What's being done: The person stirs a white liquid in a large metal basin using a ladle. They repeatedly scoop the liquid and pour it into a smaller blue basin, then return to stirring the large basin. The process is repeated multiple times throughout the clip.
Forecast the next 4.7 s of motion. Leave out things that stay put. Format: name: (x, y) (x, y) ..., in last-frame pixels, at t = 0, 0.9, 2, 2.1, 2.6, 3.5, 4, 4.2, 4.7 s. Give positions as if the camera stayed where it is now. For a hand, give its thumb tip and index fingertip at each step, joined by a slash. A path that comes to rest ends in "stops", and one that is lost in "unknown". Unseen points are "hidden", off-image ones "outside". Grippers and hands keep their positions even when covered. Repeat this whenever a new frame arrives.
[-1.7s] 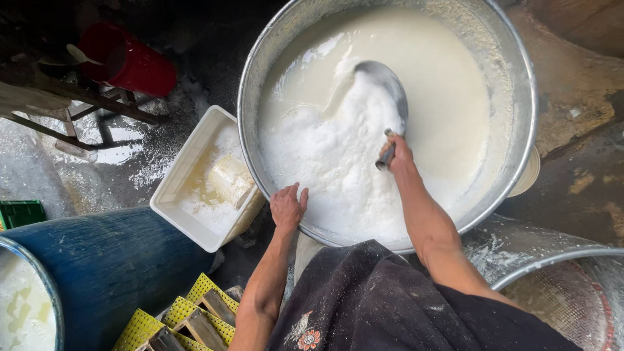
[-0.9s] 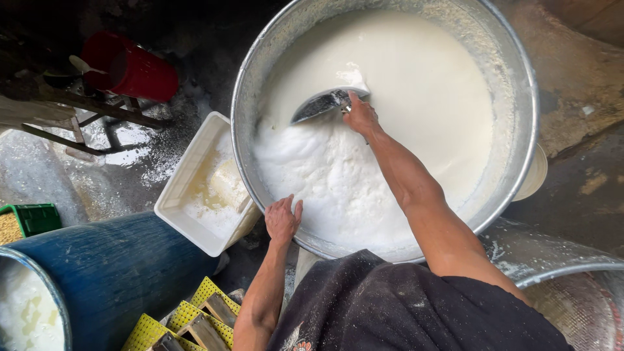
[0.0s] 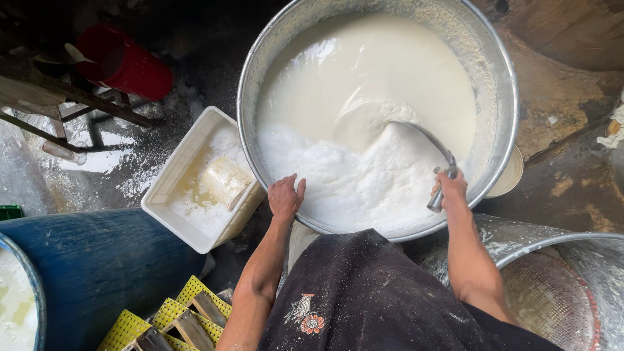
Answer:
large round metal ladle: (429, 148) (354, 61) (409, 141) (415, 144) (401, 145) (317, 93) (356, 125) (379, 138) (386, 152)
left hand: (303, 182)/(295, 176) (301, 184)/(292, 178) (308, 186)/(300, 181) (309, 185)/(300, 179) (309, 185)/(299, 178) (307, 189)/(298, 183) (307, 187)/(298, 181) (310, 182)/(300, 177) (263, 197)/(259, 186)
right hand: (438, 173)/(444, 169) (363, 91)/(368, 90) (423, 155)/(430, 147) (430, 160)/(436, 155) (409, 171)/(412, 168) (335, 104)/(341, 87) (370, 134)/(376, 126) (391, 149)/(394, 135) (427, 158)/(422, 128)

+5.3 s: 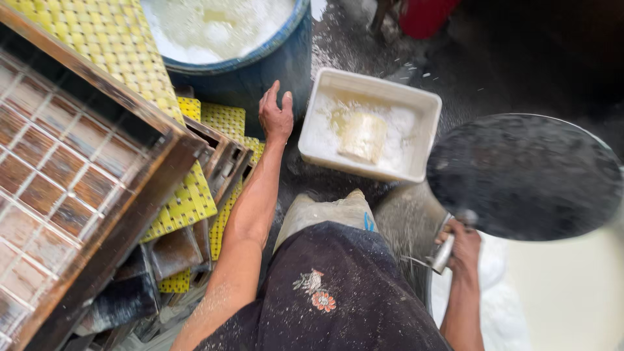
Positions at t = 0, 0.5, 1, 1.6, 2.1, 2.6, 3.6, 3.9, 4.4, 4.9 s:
large round metal ladle: (522, 179) (333, 16) outside (215, 11) outside (353, 41) (522, 280) (534, 293) (543, 313) (583, 331)
left hand: (288, 95)/(278, 83) (241, 58)/(230, 46) (222, 40)/(212, 36) (215, 37)/(209, 36) (225, 45)/(225, 52) (234, 47)/(236, 52) (436, 254)/(442, 242) (431, 254)/(433, 242) (440, 257)/(442, 247) (324, 110)/(321, 100)
right hand: (450, 220)/(451, 223) (318, 98)/(320, 104) outside (227, 49)/(227, 51) (252, 33)/(253, 33) (367, 102)/(365, 110) (475, 288)/(477, 292) (484, 289)/(484, 292) (494, 307)/(489, 306) (531, 324)/(528, 328)

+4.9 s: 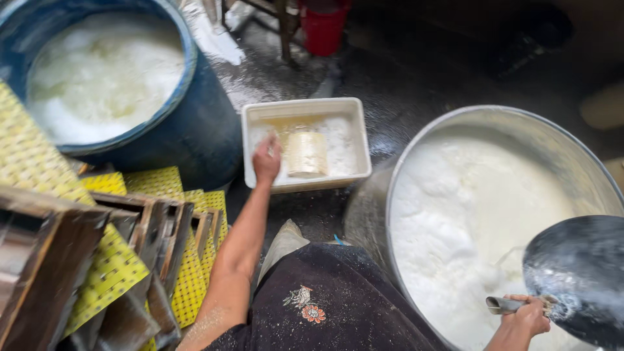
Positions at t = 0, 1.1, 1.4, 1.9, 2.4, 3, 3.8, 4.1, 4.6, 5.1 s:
large round metal ladle: (580, 278) (123, 16) (125, 17) (125, 61) (147, 41) (334, 110) (481, 276) (561, 324) (535, 238) (494, 183)
left hand: (278, 141)/(273, 133) (134, 101)/(125, 102) (126, 96)/(116, 96) (123, 87)/(98, 90) (118, 82)/(86, 90) (135, 90)/(109, 90) (404, 222)/(407, 205) (406, 227)/(399, 214) (405, 230)/(401, 216) (398, 228)/(394, 215)
right hand: (534, 287)/(532, 291) (179, 61)/(184, 65) (170, 37)/(175, 26) (163, 95)/(161, 96) (192, 85)/(193, 86) (340, 161)/(339, 169) (444, 304)/(447, 305) outside (515, 255)/(516, 256) (486, 207)/(511, 208)

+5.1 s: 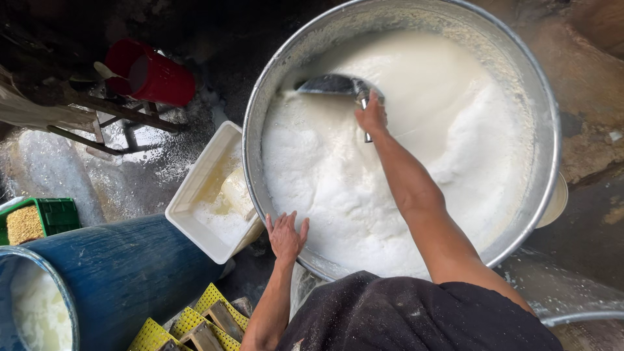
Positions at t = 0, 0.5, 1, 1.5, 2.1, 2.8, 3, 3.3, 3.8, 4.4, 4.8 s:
large round metal ladle: (339, 88) (393, 131) (464, 165) (414, 127) (330, 85) (410, 136) (441, 149) (463, 172) (418, 132) (327, 88) (358, 129)
left hand: (306, 221)/(294, 213) (309, 217)/(300, 211) (316, 212)/(306, 208) (314, 213)/(305, 208) (313, 215)/(302, 209) (317, 214)/(309, 211) (320, 214)/(310, 209) (320, 214)/(309, 209) (320, 216)/(309, 211) (318, 220)/(306, 213) (320, 221)/(309, 215)
right hand: (356, 111)/(373, 88) (410, 154)/(424, 128) (479, 200)/(490, 191) (415, 165)/(415, 168) (353, 111)/(366, 93) (431, 160)/(444, 133) (463, 177)/(484, 150) (477, 210)/(489, 199) (423, 173)/(422, 175) (354, 113)/(365, 97) (379, 148)/(386, 119)

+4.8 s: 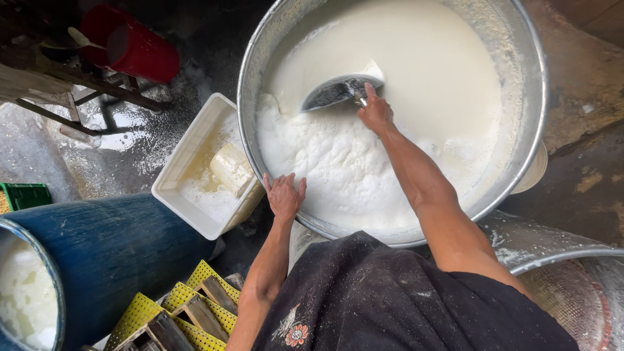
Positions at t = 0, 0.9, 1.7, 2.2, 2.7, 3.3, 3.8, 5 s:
large round metal ladle: (341, 92) (438, 136) (350, 44) (338, 89) (412, 120) (416, 144) (364, 82) (413, 123)
left hand: (303, 181)/(293, 176) (309, 179)/(298, 174) (306, 182)/(295, 177) (306, 183)/(295, 178) (309, 184)/(299, 178) (311, 184)/(300, 178) (310, 183)/(300, 179) (317, 186)/(307, 181)
right hand: (362, 111)/(369, 82) (449, 172)/(459, 164) (365, 78)/(369, 80) (359, 110)/(368, 83) (429, 144)/(445, 119) (426, 178)/(436, 171) (375, 118)/(379, 117) (432, 148)/(446, 122)

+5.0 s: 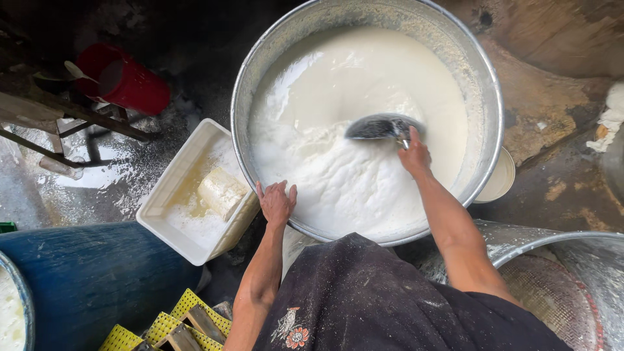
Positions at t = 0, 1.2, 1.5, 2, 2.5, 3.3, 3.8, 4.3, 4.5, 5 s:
large round metal ladle: (383, 128) (339, 81) (302, 83) (336, 124) (390, 148) (305, 91) (48, 180) outside outside outside
left hand: (294, 188)/(286, 183) (293, 189)/(282, 184) (292, 190)/(281, 185) (294, 188)/(283, 183) (300, 187)/(290, 184) (68, 292)/(52, 296) outside outside outside outside
right hand: (402, 150)/(413, 126) (350, 115)/(351, 119) (324, 104)/(334, 89) (354, 138)/(359, 115) (400, 161)/(408, 139) (323, 144)/(325, 134) (106, 238)/(111, 233) outside outside outside

